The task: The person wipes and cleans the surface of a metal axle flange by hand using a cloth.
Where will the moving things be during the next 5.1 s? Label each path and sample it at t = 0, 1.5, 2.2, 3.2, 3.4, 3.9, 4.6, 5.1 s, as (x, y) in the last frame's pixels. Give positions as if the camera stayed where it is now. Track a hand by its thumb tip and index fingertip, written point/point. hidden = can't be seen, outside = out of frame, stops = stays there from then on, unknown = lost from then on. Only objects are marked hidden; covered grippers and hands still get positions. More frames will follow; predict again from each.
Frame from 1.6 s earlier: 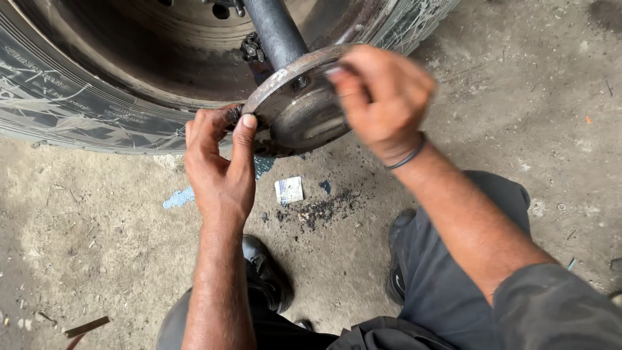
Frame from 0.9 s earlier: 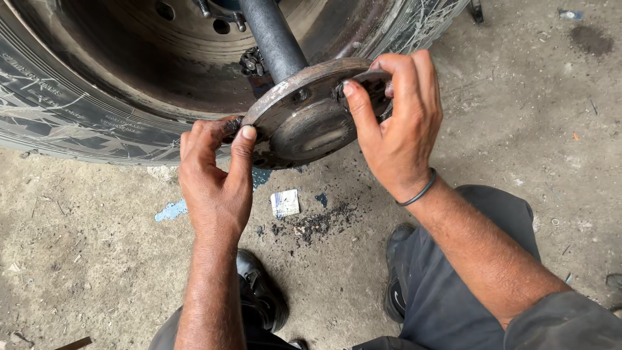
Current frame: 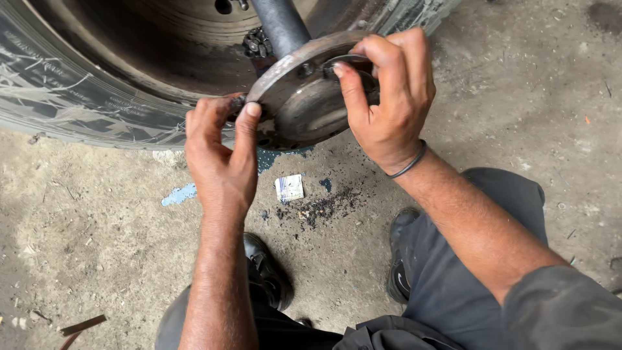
dark metal ring-shaped scraper: (354, 76) (384, 83) (384, 66) (361, 59) (401, 71) (400, 70) (405, 73) (409, 73)
left hand: (258, 106)/(251, 111) (253, 108)/(243, 106) (252, 108)/(244, 109) (252, 111)/(244, 112) (247, 114)/(245, 116) (245, 131)/(247, 129) (239, 132)/(245, 130) (241, 106)/(244, 118)
right hand: (359, 60)/(376, 55) (372, 65)/(399, 41) (363, 48)/(391, 31) (344, 53)/(365, 33) (387, 62)/(410, 47) (384, 52)/(408, 36) (392, 60)/(415, 45) (393, 60)/(417, 45)

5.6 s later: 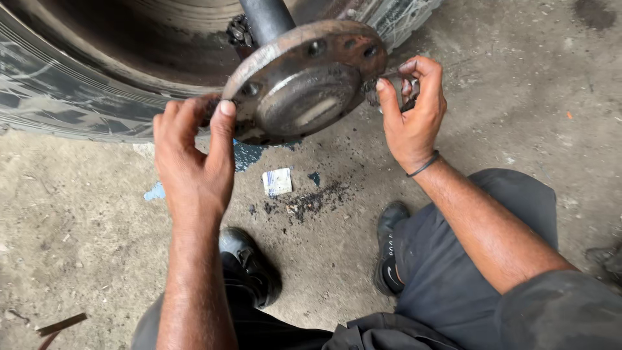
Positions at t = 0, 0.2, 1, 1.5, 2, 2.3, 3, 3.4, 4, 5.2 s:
dark metal ring-shaped scraper: (395, 90) (400, 80) (384, 95) (389, 86) (390, 82) (387, 89) (385, 106) (390, 93) (328, 144) (396, 91)
right hand: (385, 76)/(410, 64) (388, 74)/(413, 59) (372, 83)/(395, 90) (371, 79)/(391, 85) (375, 73)/(397, 80) (376, 77)/(397, 85) (377, 95)/(394, 100) (377, 84)/(396, 95) (322, 138)/(333, 137) (383, 88)/(395, 86)

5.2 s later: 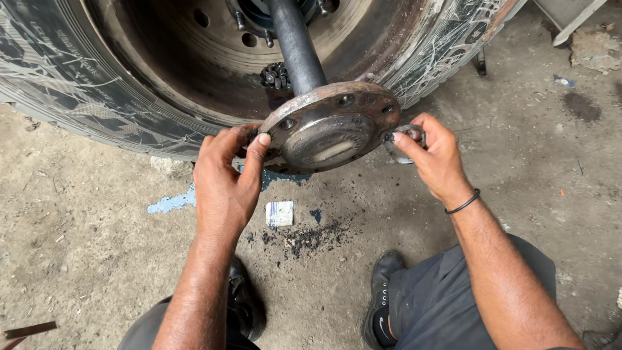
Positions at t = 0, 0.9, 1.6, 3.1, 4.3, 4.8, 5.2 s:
dark metal ring-shaped scraper: (406, 142) (395, 146) (400, 147) (389, 158) (294, 194) (274, 184) (264, 185)
left hand: (267, 137)/(261, 132) (270, 141)/(263, 137) (272, 139)/(265, 135) (273, 140)/(264, 135) (262, 145)/(255, 131) (201, 121)/(200, 123) (203, 120)/(202, 123)
right hand: (396, 137)/(406, 138) (388, 136)/(398, 138) (391, 136)/(408, 147) (383, 146)/(398, 159) (296, 186)/(299, 193) (288, 180)/(275, 194) (281, 172)/(266, 192)

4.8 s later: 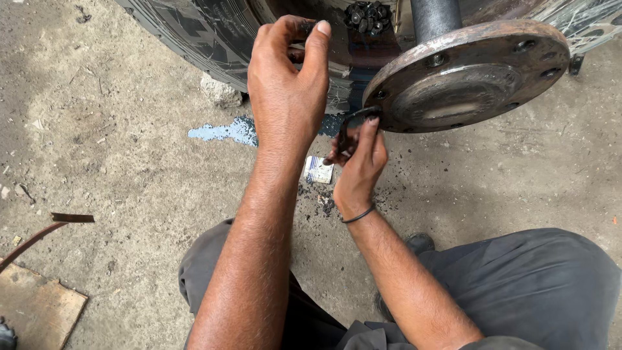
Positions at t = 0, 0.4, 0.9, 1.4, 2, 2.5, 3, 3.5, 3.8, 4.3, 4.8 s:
dark metal ring-shaped scraper: (354, 129) (347, 128) (355, 115) (363, 108) (367, 123) (378, 109) (378, 97) (377, 102) (375, 123) (373, 115) (377, 132)
left hand: (323, 28)/(312, 33) (329, 27)/(317, 34) (356, 102)/(345, 102) (363, 95)/(352, 97) (363, 110)/(348, 121) (374, 106)/(360, 113) (377, 100)/(362, 104) (375, 107)/(360, 115) (380, 125)/(366, 133) (376, 119)/(361, 124) (380, 134)/(370, 141)
right hand: (373, 129)/(349, 141) (371, 118)/(345, 136) (371, 113)/(342, 115) (375, 114)/(344, 109) (381, 121)/(354, 124) (389, 115)/(357, 106) (373, 117)/(358, 100) (386, 115)/(353, 104) (386, 132)/(357, 121) (386, 122)/(351, 116) (387, 138)/(360, 138)

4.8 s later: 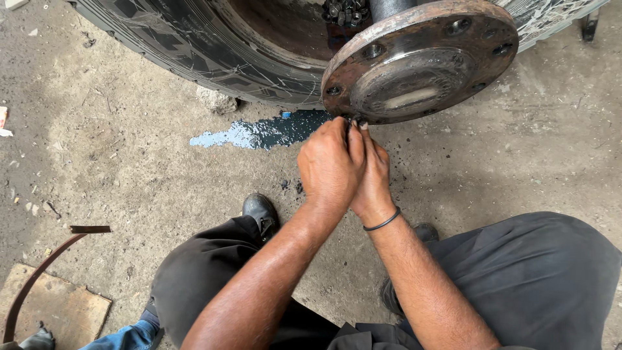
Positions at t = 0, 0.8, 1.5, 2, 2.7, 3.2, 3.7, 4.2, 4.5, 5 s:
dark metal ring-shaped scraper: (354, 123) (404, 127) (477, 124) (494, 111) (465, 133) (423, 153) (457, 97) (495, 34) (493, 60) (489, 103)
left hand: (354, 125)/(345, 133) (405, 126)/(398, 136) (454, 135)/(441, 149) (402, 162)/(372, 161) (386, 187)/(362, 172) (347, 132)/(315, 137) (340, 112)/(315, 113) (340, 108)/(312, 113) (340, 105)/(312, 110) (333, 105)/(304, 106)
right hand: (367, 128)/(341, 131) (421, 126)/(399, 138) (502, 110)/(487, 117) (512, 109)/(509, 99) (475, 127)/(476, 124) (436, 148)/(432, 147) (459, 113)/(458, 117) (478, 62)/(485, 52) (454, 107)/(458, 100) (500, 98)/(494, 89)

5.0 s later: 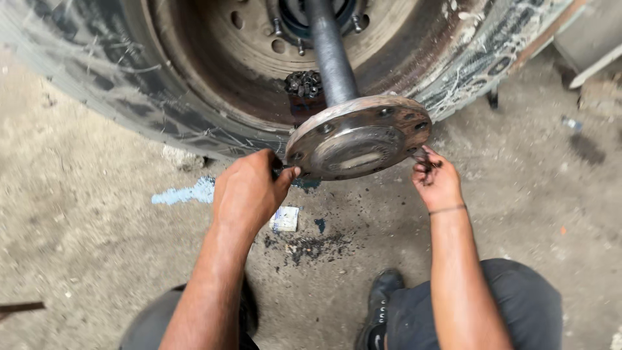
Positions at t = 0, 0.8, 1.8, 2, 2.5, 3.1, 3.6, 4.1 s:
dark metal ring-shaped scraper: (423, 159) (436, 149) (411, 130) (353, 132) (355, 137) (362, 138) (310, 151) (400, 135)
left hand: (297, 171)/(271, 172) (302, 162)/(276, 163) (297, 165)/(284, 158) (297, 165)/(283, 157) (288, 165)/(283, 147) (277, 161)/(287, 137) (275, 161)/(291, 138) (278, 158)/(285, 132)
right hand: (431, 156)/(425, 149) (452, 139)/(449, 135) (404, 126)/(410, 125) (361, 127)/(368, 124) (351, 130)/(356, 127) (335, 136)/(342, 133) (326, 134)/(331, 134) (382, 123)/(391, 118)

